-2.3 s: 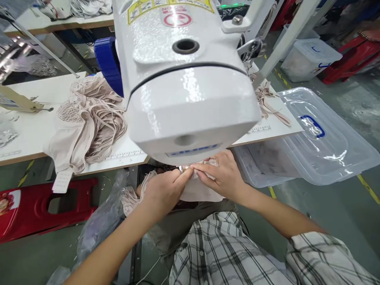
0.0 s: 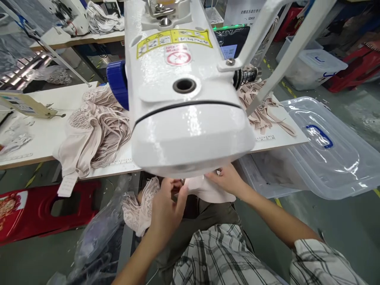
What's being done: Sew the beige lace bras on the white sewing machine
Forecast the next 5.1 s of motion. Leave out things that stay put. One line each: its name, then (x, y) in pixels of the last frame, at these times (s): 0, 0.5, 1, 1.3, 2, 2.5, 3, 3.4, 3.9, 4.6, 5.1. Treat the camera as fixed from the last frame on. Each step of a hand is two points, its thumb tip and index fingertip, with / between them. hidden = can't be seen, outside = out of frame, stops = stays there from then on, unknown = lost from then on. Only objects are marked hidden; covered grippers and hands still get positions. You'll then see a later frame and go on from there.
beige lace bra: (203, 188) (167, 236) (174, 215) (180, 214) (200, 205) (198, 213) (190, 216) (189, 214) (184, 214) (194, 213) (211, 212)
red and yellow scissors: (244, 129) (244, 129) (244, 129) (244, 129) (244, 129) (244, 156) (204, 215) (203, 219) (192, 214) hidden hidden
beige bra strap: hidden (156, 201) (170, 192) (174, 187) hidden hidden hidden hidden hidden hidden (210, 193)
left hand: (182, 185)/(183, 182) (151, 214)/(154, 222) (165, 197)/(165, 204) (175, 194)/(178, 196) (188, 194)/(188, 204) (185, 196)/(188, 202) (188, 197)/(190, 207) (181, 193)/(181, 203) (178, 193)/(182, 200) (171, 194)/(178, 189) (207, 207)/(201, 217)
right hand: (203, 170)/(199, 164) (161, 234)/(165, 231) (172, 196)/(172, 197) (183, 202)/(182, 199) (223, 155)/(216, 151) (244, 152)/(245, 146) (211, 215)/(207, 202) (217, 217)/(211, 204) (204, 213)/(198, 201) (223, 144)/(221, 144) (210, 198)/(200, 199)

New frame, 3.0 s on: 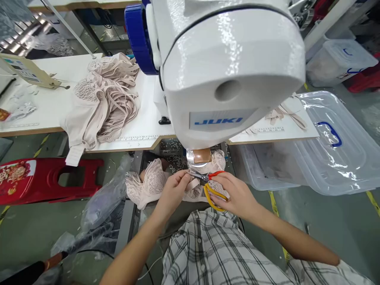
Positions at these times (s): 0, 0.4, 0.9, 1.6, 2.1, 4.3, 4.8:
beige lace bra: (193, 190) (192, 188) (187, 188) (196, 188) (213, 188) (205, 166) (204, 165)
red and yellow scissors: (211, 184) (212, 188) (201, 184) hidden hidden hidden hidden
left hand: (192, 173)/(193, 182) (186, 169)/(185, 179) (183, 169)/(186, 176) (175, 169)/(182, 166) (210, 183)/(203, 192) (187, 156)/(188, 159) (185, 158)/(188, 157)
right hand: (212, 192)/(210, 180) (218, 194)/(213, 182) (206, 190)/(200, 180) (231, 127)/(229, 128) (214, 175)/(203, 177) (204, 141)/(202, 139) (206, 141)/(207, 141)

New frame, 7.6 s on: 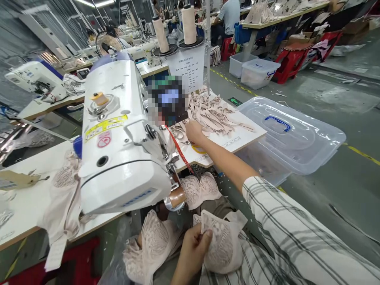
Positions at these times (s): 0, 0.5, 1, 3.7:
beige lace bra: (221, 240) (209, 237) (194, 240) (185, 224)
beige bra strap: hidden (185, 129) (198, 204) hidden
left hand: (212, 228)/(208, 241) (193, 223)/(191, 239) (183, 222)/(187, 236) (170, 209)/(173, 202)
right hand: (186, 131)/(185, 128) (183, 126)/(183, 130) (202, 208)/(197, 215) (169, 179)/(173, 177)

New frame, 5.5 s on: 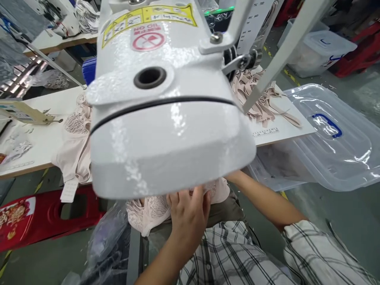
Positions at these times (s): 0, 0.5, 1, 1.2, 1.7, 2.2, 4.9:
beige lace bra: (211, 192) (219, 195) (220, 192) (220, 192) (205, 191) (202, 193) hidden
left hand: (205, 190)/(201, 174) (206, 191)/(203, 171) (205, 189)/(206, 171) (205, 188)/(208, 171) (187, 185)/(179, 171) (190, 186)/(176, 178) unknown

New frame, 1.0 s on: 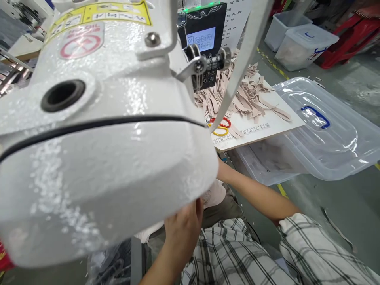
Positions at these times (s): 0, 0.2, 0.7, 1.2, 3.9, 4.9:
beige lace bra: (213, 195) (213, 194) (198, 194) (195, 197) hidden (186, 203)
left hand: (198, 193)/(197, 175) (198, 192)/(199, 175) (179, 190)/(171, 176) (183, 191)/(168, 183) unknown

